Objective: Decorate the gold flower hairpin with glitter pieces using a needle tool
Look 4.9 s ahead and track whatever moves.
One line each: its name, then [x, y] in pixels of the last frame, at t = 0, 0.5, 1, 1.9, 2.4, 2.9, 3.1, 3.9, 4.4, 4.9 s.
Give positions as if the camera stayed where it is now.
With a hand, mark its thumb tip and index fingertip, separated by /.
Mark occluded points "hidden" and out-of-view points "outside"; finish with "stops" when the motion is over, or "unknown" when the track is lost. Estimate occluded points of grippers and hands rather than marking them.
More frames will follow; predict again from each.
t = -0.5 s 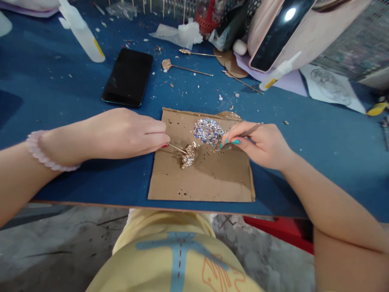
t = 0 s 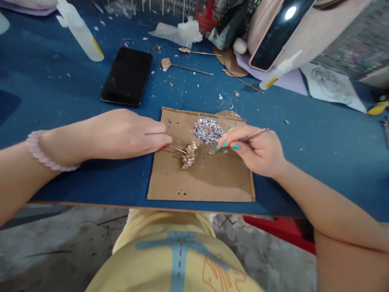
gold flower hairpin: [188, 154] [189, 155] [189, 155] [190, 155] [189, 155] [190, 154] [190, 154] [190, 155] [190, 155] [190, 164]
thin metal needle-tipped tweezers: [241, 140] [228, 158] [225, 159] [224, 162] [224, 163] [223, 162] [223, 162] [224, 164] [231, 160] [235, 137]
left hand: [161, 142]/[157, 145] [168, 143]/[157, 145] [165, 144]/[155, 146] [166, 148]/[158, 146] [166, 146]/[155, 145] [163, 145]/[161, 146] [163, 144]/[163, 145] [161, 144]/[166, 145] [162, 144]/[162, 146] [161, 147]/[170, 152]
right hand: [230, 143]/[220, 147] [215, 160]/[210, 163] [211, 163]/[207, 164] [211, 166]/[207, 166] [210, 167]/[207, 168] [210, 165]/[208, 166] [209, 165]/[206, 166] [210, 168]/[208, 167] [217, 163]/[212, 165] [219, 138]/[215, 138]

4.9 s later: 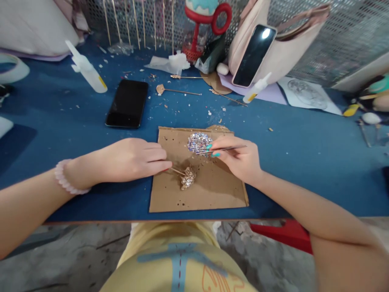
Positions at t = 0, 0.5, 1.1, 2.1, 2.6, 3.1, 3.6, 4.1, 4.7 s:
thin metal needle-tipped tweezers: [222, 149] [216, 143] [214, 146] [214, 149] [212, 163] [216, 156] [219, 149] [221, 136] [220, 138]
left hand: [160, 162]/[168, 166] [162, 163]/[174, 167] [162, 168]/[177, 172] [168, 174]/[181, 173] [163, 160]/[164, 165] [161, 156]/[158, 159] [161, 153]/[175, 150] [163, 170]/[179, 153] [163, 170]/[178, 154]
right hand: [210, 151]/[207, 151] [207, 145]/[205, 146] [205, 148]/[204, 151] [204, 151]/[203, 152] [202, 167]/[197, 166] [205, 159]/[199, 162] [208, 151]/[204, 153] [212, 136]/[209, 137] [213, 138]/[209, 141]

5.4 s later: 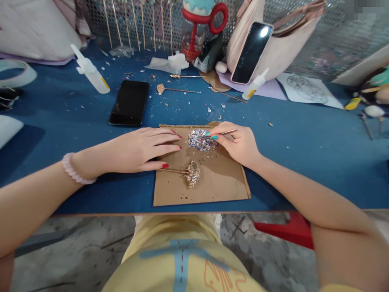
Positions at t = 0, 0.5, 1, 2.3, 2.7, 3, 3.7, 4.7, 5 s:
thin metal needle-tipped tweezers: [219, 135] [218, 136] [218, 137] [219, 136] [220, 138] [216, 150] [214, 145] stops
right hand: [211, 134]/[207, 137] [210, 136]/[207, 139] [211, 136]/[206, 141] [211, 136]/[207, 141] [211, 138]/[207, 143] [207, 149]/[203, 155] [206, 147]/[201, 149] stops

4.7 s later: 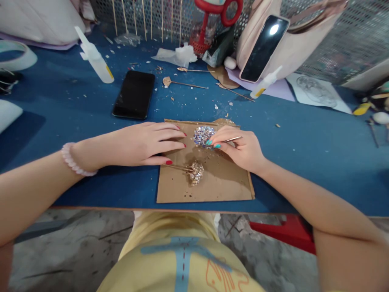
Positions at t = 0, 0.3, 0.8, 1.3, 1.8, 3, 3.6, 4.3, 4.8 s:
gold flower hairpin: [194, 172] [194, 172] [194, 172] [194, 172] [194, 172] [194, 177] [189, 182] [185, 181] [188, 173]
thin metal needle-tipped tweezers: [222, 142] [222, 142] [223, 142] [222, 143] [224, 142] [222, 148] [216, 152] [208, 150] [208, 155]
left hand: [171, 161]/[184, 147] [170, 161]/[183, 147] [170, 162]/[184, 148] [171, 162]/[184, 149] [171, 161]/[183, 150] [172, 164]/[172, 168] [169, 161]/[173, 169] [171, 160]/[172, 163] [170, 158]/[174, 158]
right hand: [213, 144]/[208, 146] [213, 144]/[208, 147] [213, 145]/[209, 147] [212, 145]/[209, 148] [213, 145]/[209, 147] [211, 153]/[208, 154] [206, 155]/[203, 159] [199, 152]/[195, 154] [198, 156]/[195, 159]

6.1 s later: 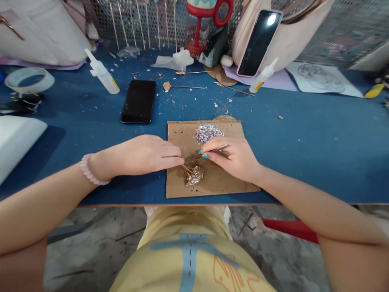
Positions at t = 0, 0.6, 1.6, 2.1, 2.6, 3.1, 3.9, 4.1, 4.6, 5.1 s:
thin metal needle-tipped tweezers: [211, 152] [211, 154] [216, 150] [221, 152] [212, 151] [213, 151] [217, 165] [216, 168] stops
left hand: [173, 159]/[181, 162] [173, 159]/[180, 162] [174, 158]/[178, 161] [170, 156]/[174, 161] [171, 158]/[174, 162] [171, 158]/[172, 163] [171, 160]/[167, 166] stops
right hand: [203, 151]/[199, 156] [202, 155]/[200, 161] [206, 151]/[204, 156] [207, 156]/[205, 161] [203, 152]/[201, 157] [203, 152]/[202, 158] [207, 169]/[203, 174] [206, 172]/[202, 176] stops

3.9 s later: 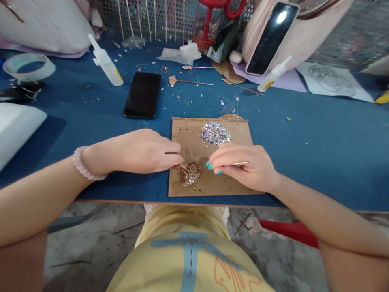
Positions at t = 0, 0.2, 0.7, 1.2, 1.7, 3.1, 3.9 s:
thin metal needle-tipped tweezers: [224, 165] [223, 169] [221, 167] [220, 167] [220, 168] [238, 130] [246, 131]
right hand: [213, 169]/[209, 174] [212, 172]/[207, 176] [209, 170]/[207, 175] [209, 170]/[207, 175] [209, 170]/[207, 175] [226, 131]/[222, 134] [236, 132]/[230, 136]

